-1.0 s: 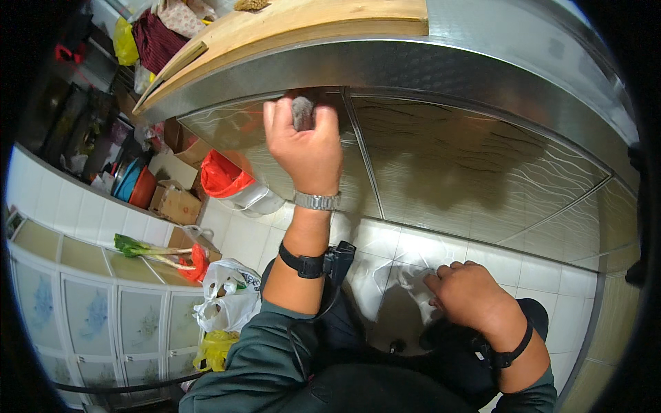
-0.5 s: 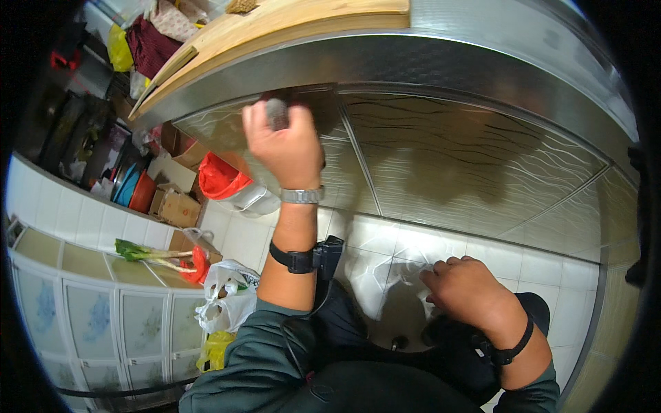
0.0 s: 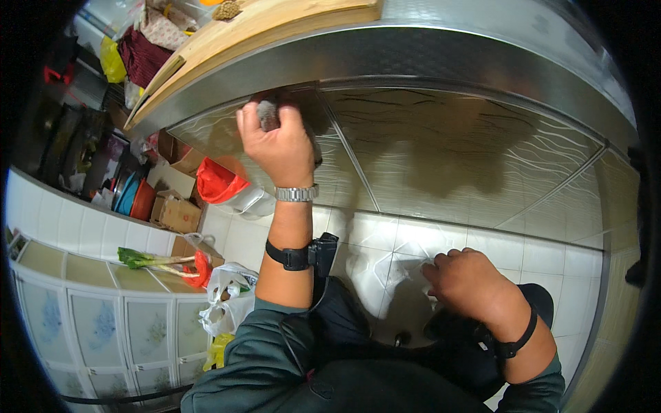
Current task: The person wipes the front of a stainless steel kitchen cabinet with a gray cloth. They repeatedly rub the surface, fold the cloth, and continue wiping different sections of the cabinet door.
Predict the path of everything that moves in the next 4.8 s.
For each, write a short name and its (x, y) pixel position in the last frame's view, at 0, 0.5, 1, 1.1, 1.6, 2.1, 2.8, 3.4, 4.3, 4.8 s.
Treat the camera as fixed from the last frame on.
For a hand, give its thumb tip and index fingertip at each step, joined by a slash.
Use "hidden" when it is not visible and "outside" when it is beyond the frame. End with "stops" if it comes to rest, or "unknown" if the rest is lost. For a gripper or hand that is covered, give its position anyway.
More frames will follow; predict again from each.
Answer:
gray cloth: (268, 117) (243, 151) (254, 124) (270, 118) (266, 118) (198, 160) (299, 144) (281, 162) (444, 222) (456, 209)
left hand: (280, 105)/(272, 99) (213, 130)/(210, 135) (250, 114)/(236, 109) (276, 110)/(262, 104) (276, 115)/(252, 103) (200, 153)/(192, 152) (307, 137)/(287, 130) (248, 148)/(245, 146) (436, 228)/(434, 189) (425, 230)/(432, 198)

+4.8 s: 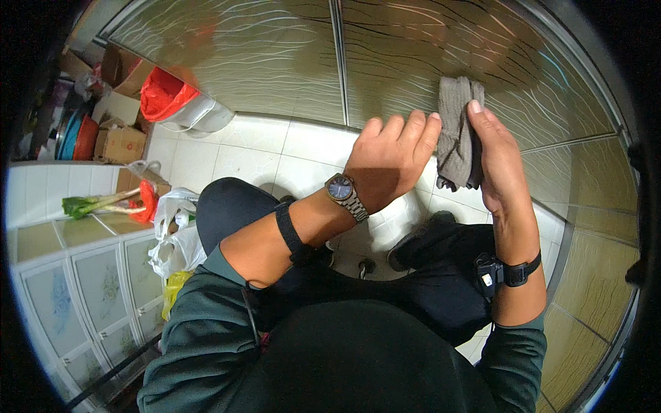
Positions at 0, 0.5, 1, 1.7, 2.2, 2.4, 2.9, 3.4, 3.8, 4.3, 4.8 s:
gray cloth: (459, 132) (454, 127) (446, 129) (437, 128) (422, 152) (415, 149) (434, 138) (423, 137) (428, 133) (439, 131) (453, 115)
left hand: (419, 148)/(432, 114) (411, 146)/(416, 113) (428, 122)/(424, 104) (385, 105)/(422, 109) (365, 88)/(429, 115) (363, 86)/(432, 113) (394, 108)/(423, 120) (392, 107)/(423, 111) (430, 155)/(431, 128) (431, 166)/(430, 110) (414, 131)/(404, 113)
right hand: (474, 100)/(452, 104) (478, 101)/(455, 99) (476, 105)/(457, 100) (481, 113)/(473, 109) (453, 125)/(455, 113) (419, 144)/(442, 120) (468, 134)/(459, 122) (456, 128)/(459, 111) (441, 127)/(454, 114) (462, 112)/(441, 125) (445, 124)/(453, 123)

